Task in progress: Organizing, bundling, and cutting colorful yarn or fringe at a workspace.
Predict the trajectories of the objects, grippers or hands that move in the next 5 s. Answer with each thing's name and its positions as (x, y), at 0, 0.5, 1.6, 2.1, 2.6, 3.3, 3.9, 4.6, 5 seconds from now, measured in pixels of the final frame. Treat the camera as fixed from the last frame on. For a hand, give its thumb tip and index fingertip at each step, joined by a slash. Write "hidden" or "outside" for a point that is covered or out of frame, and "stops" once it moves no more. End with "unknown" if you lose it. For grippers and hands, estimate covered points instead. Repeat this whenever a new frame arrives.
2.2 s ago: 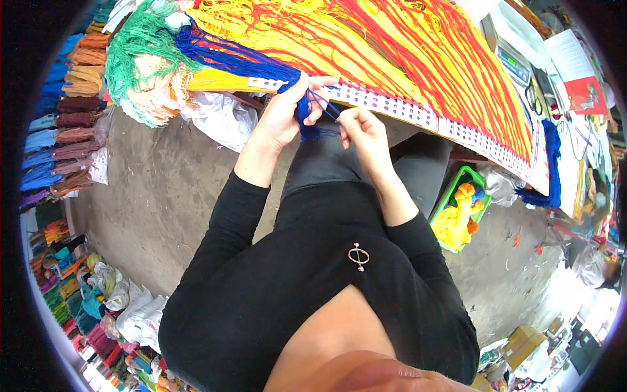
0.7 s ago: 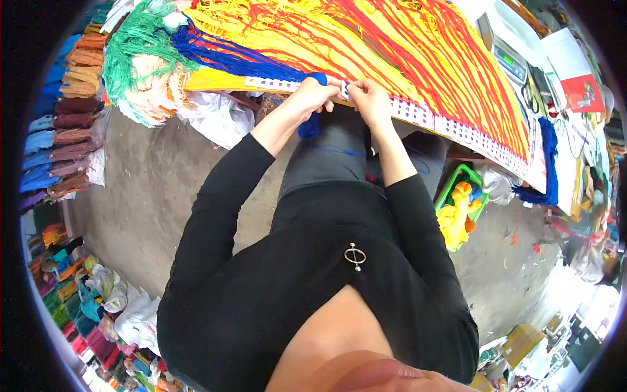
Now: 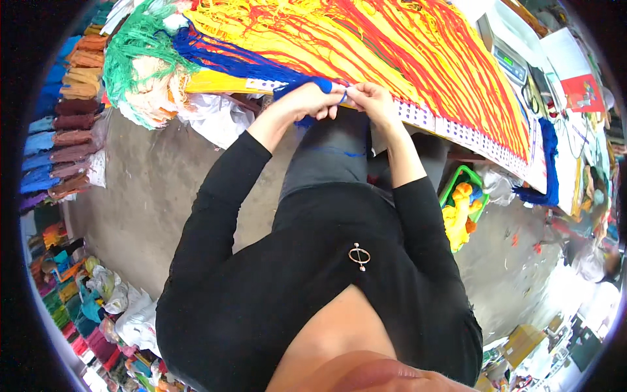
bundle of dark blue yarn: (306, 90) (224, 96) (319, 121) (319, 121) (293, 131) (294, 113) (318, 121) (312, 88) (227, 94)
blue yarn strand: (345, 151) (276, 65) hidden hidden hidden hidden hidden hidden hidden
blue yarn strand: hidden hidden (338, 113) (338, 112) (368, 127) (385, 100) (354, 95) (350, 87) (285, 67)
left hand: (344, 96)/(351, 100) (200, 41)/(209, 45) (313, 83)/(345, 92) (315, 82)/(346, 92) (266, 85)/(281, 112) (308, 74)/(332, 82) (353, 91)/(354, 97) (344, 86)/(342, 91) (208, 38)/(217, 36)
right hand: (350, 89)/(348, 92) (351, 90)/(350, 96) (356, 112)/(349, 119) (357, 113)/(351, 120) (437, 118)/(428, 114) (373, 97)/(372, 97) (359, 91)/(361, 94) (360, 93)/(360, 98) (354, 94)/(357, 98)

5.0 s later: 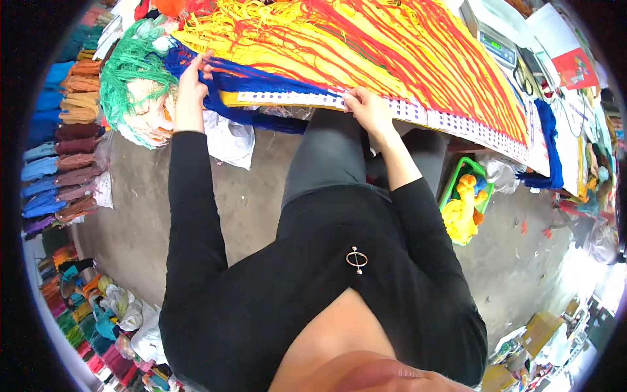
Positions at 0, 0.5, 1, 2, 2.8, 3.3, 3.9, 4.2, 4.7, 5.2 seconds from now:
bundle of dark blue yarn: (221, 108) (204, 91) (216, 93) (260, 74) (295, 86) (248, 97) (280, 82) (251, 100) (232, 109) (328, 136)
blue yarn strand: (274, 76) (258, 67) (263, 62) hidden hidden hidden hidden hidden hidden hidden
left hand: (198, 56)/(206, 53) (173, 43)/(181, 39) (177, 39)/(180, 39) (280, 67)/(278, 64) (318, 85)/(318, 80) (258, 61)/(255, 58) (299, 79)/(300, 74) (257, 64)/(257, 61) (211, 78)/(225, 75) (329, 111)/(354, 117)
right hand: (343, 97)/(348, 100) (331, 96)/(349, 94) (338, 101)/(351, 95) (338, 102)/(350, 98) (337, 100)/(349, 98) (329, 101)/(347, 95) (330, 99)/(349, 91) (327, 100)/(347, 90) (338, 104)/(348, 99) (339, 135)/(336, 137)

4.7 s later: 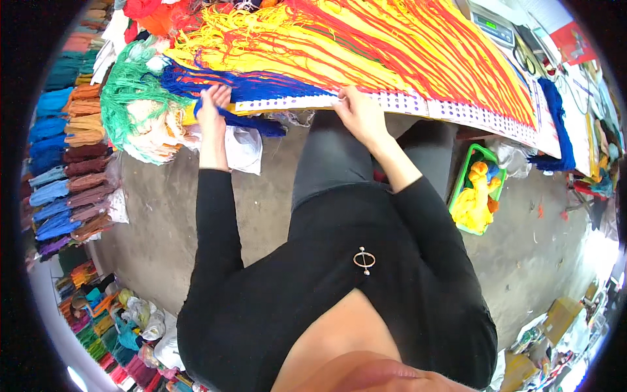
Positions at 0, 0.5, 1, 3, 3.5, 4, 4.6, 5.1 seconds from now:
bundle of dark blue yarn: (233, 119) (328, 138) (334, 140) (312, 128) (302, 114) (259, 123) (329, 134) (330, 133)
blue yarn strand: hidden hidden (347, 124) (342, 94) (331, 88) (293, 78) hidden hidden
left hand: (209, 90)/(222, 85) (326, 112)/(352, 115) (329, 109)/(357, 112) (330, 89)/(333, 94) (312, 82)/(311, 88) (249, 75)/(273, 77) (325, 99)/(357, 105) (322, 96)/(353, 100)
right hand: (336, 103)/(346, 98) (338, 135)/(337, 138) (352, 136)/(349, 139) (352, 95)/(357, 96) (353, 94)/(355, 100) (356, 100)/(355, 105) (347, 123)/(343, 128) (351, 123)/(345, 130)

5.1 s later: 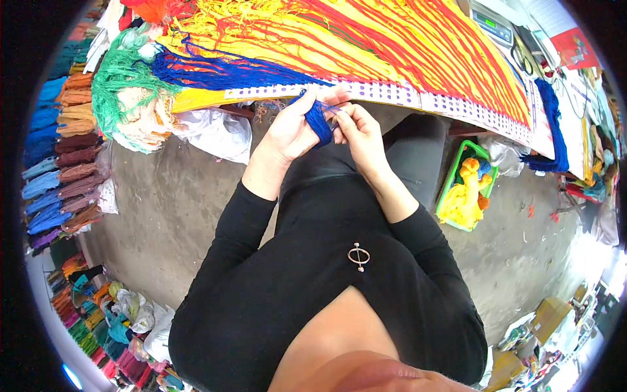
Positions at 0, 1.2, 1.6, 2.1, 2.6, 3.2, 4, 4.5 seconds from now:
bundle of dark blue yarn: (317, 122) (278, 116) (320, 115) (316, 121) (277, 106) (241, 98) (305, 78) (307, 75)
blue yarn strand: (338, 107) (379, 145) (343, 140) (340, 139) (323, 137) (312, 110) hidden hidden
left hand: (311, 85)/(343, 89) (268, 77)/(295, 72) (335, 76)/(346, 86) (350, 82)/(351, 89) (269, 55)/(284, 48) (209, 58)/(219, 53) (334, 85)/(331, 76) (342, 81)/(329, 71)
right hand: (339, 112)/(333, 120) (426, 83)/(427, 77) (356, 84)/(358, 85) (356, 82)/(358, 84) (356, 85)/(361, 87) (352, 84)/(357, 93) (342, 93)/(355, 86) (342, 90)/(355, 86)

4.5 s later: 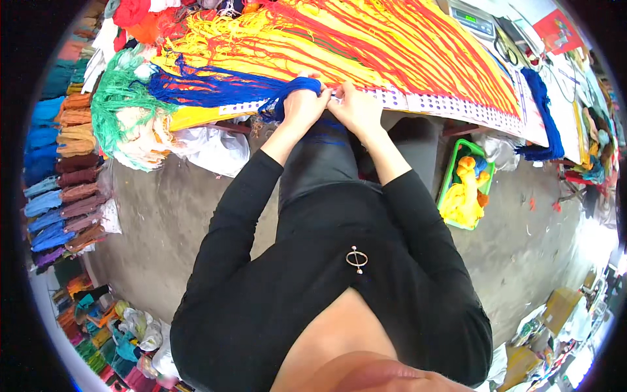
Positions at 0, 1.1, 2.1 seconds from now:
bundle of dark blue yarn: (297, 87) (292, 90) (238, 78)
left hand: (331, 90)/(318, 82) (319, 94)/(317, 90) (264, 67)/(254, 63)

